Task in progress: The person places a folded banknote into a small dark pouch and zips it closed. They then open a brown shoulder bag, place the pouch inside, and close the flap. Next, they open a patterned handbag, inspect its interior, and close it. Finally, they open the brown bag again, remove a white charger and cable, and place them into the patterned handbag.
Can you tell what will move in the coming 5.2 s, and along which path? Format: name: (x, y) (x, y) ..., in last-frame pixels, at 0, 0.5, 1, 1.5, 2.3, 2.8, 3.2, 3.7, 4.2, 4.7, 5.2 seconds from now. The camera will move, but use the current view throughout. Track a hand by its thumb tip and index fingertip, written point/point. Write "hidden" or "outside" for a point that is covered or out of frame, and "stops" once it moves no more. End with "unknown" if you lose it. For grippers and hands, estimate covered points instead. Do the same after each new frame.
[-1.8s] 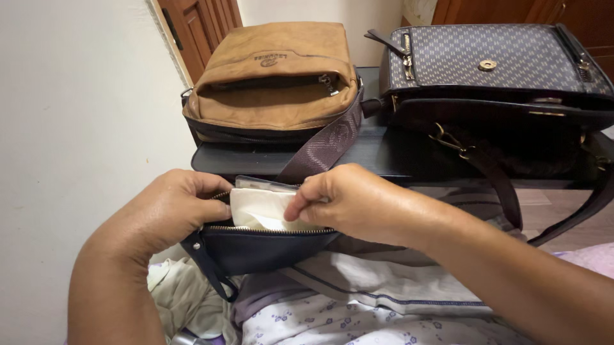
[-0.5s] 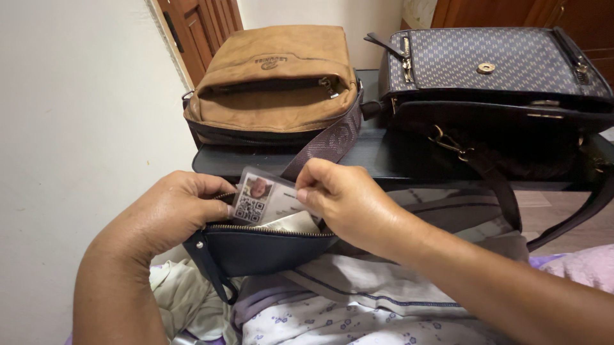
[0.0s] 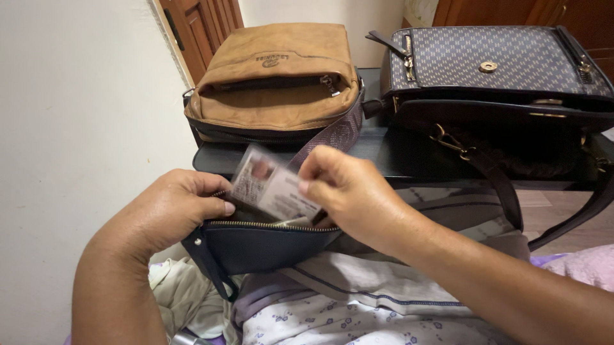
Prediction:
navy zip pouch: (264, 241) (264, 239) (262, 238) (263, 238) (274, 237) (270, 220) (261, 216) (251, 229) (269, 218) (278, 212) (277, 216)
laminated ID card: (275, 188) (266, 204) hidden hidden hidden hidden hidden hidden hidden hidden hidden
left hand: (231, 206)/(242, 206) (232, 204)/(241, 201) (234, 203)/(244, 204) (240, 204)/(254, 200) (249, 195)/(254, 200) (202, 181)/(222, 174) (207, 180)/(220, 174) (210, 174)/(225, 174) (216, 174)/(230, 173) (229, 173)/(243, 166) (218, 176)/(229, 173)
right hand: (297, 186)/(302, 187) (299, 201)/(302, 203) (277, 246)/(269, 211) (285, 246)/(252, 196) (297, 225)/(274, 202) (295, 208)/(281, 183) (278, 215)/(247, 160) (238, 205)/(194, 179) (255, 184)/(229, 188) (262, 158)/(264, 148) (293, 188)/(285, 186)

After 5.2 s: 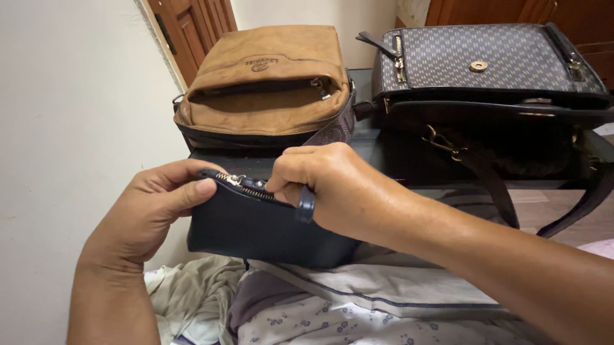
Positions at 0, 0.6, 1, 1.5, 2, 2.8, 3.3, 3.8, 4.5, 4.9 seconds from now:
navy zip pouch: (272, 222) (266, 216) (270, 217) (262, 215) (230, 209) (259, 228) (252, 226) (260, 237) (277, 219) (291, 185)
left hand: (212, 183)/(223, 179) (208, 172)/(220, 163) (209, 173)/(221, 166) (193, 172)/(204, 160) (141, 161)/(152, 154) (170, 167)/(183, 159) (163, 168)/(177, 163) (169, 173)/(185, 166) (174, 134)/(180, 116) (199, 141)/(200, 118)
right hand: (287, 194)/(278, 192) (274, 163)/(263, 159) (268, 185)/(249, 173) (300, 198)/(303, 188) (333, 215)/(333, 208) (301, 197)/(282, 185) (294, 244)/(268, 207) (302, 246)/(280, 213) (318, 207)/(277, 176) (330, 163)/(295, 137)

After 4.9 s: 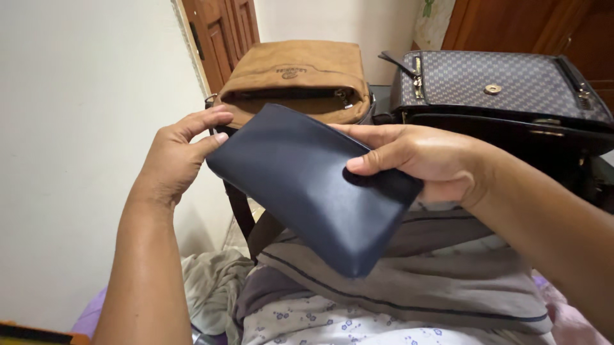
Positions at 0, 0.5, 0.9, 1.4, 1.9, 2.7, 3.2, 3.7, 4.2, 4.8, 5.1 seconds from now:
navy zip pouch: (312, 184) (316, 192) (314, 192) (327, 151) (300, 143) (286, 144) (282, 132) (282, 136) (287, 134) (284, 140) (281, 135)
left hand: (226, 138)/(230, 118) (234, 131)/(232, 119) (228, 90)/(228, 89) (229, 75)/(229, 73) (229, 90)/(229, 85) (192, 97)/(197, 121) (211, 92)/(276, 114) (207, 93)/(254, 90) (235, 113)/(244, 112) (235, 125)/(240, 129) (224, 111)/(239, 125)
right hand: (351, 166)/(318, 141) (353, 162)/(322, 149) (349, 161)/(318, 150) (358, 128)/(342, 116) (347, 130)/(332, 120) (352, 102)/(311, 113) (371, 91)/(304, 107) (354, 111)/(315, 121) (338, 125)/(326, 116) (336, 140)/(310, 132) (319, 141)/(298, 143)

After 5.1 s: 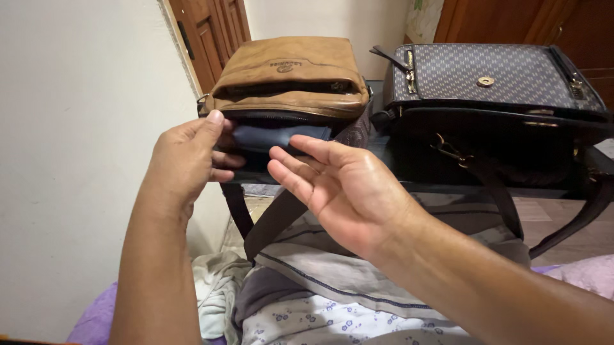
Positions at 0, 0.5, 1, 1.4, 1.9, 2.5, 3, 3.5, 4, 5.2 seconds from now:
left hand: (217, 115)/(234, 128) (218, 117)/(236, 130) (217, 98)/(229, 109) (254, 76)/(270, 100) (260, 73)/(273, 87) (232, 131)/(213, 116) (206, 126)/(201, 110) (205, 120)/(217, 118) (206, 123)/(207, 128) (208, 139)/(205, 141)
right hand: (315, 142)/(294, 145) (309, 110)/(297, 109) (309, 119)/(303, 118) (314, 138)/(299, 129) (359, 106)/(351, 83) (361, 124)/(342, 109) (320, 147)/(314, 144) (330, 147)/(327, 147) (297, 134)/(278, 127) (248, 145)/(231, 127)

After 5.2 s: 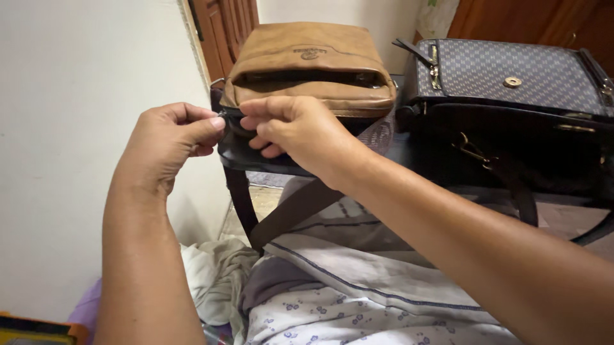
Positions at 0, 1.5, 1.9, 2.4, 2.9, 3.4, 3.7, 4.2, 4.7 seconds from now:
left hand: (219, 121)/(216, 123) (205, 103)/(215, 113) (180, 89)/(213, 114) (224, 99)/(221, 109) (229, 102)/(225, 111) (229, 100)/(224, 108) (269, 111)/(264, 102) (298, 147)/(305, 111) (304, 147)/(306, 117)
right hand: (263, 130)/(245, 109) (211, 120)/(212, 117) (222, 119)/(229, 113) (228, 119)/(222, 114) (233, 114)/(229, 111) (329, 128)/(322, 122) (332, 132)/(338, 124) (317, 144)/(341, 136) (327, 143)/(344, 140)

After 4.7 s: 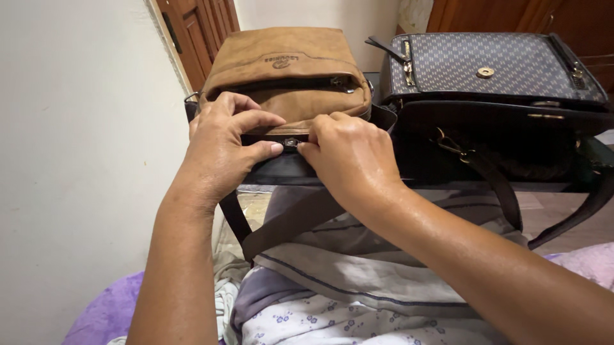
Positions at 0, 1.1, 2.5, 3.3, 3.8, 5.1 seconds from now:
patterned handbag: (493, 93) (493, 93) (487, 85) (478, 99) (477, 96) (488, 99)
left hand: (280, 154)/(280, 125) (256, 140)/(255, 126) (378, 85)/(380, 67) (422, 87)/(416, 71) (397, 97)/(402, 94) (396, 94)/(409, 63)
right hand: (303, 149)/(320, 145) (374, 117)/(384, 118) (413, 156)/(404, 129) (462, 196)/(446, 148) (446, 126)/(443, 119) (413, 119)/(401, 104)

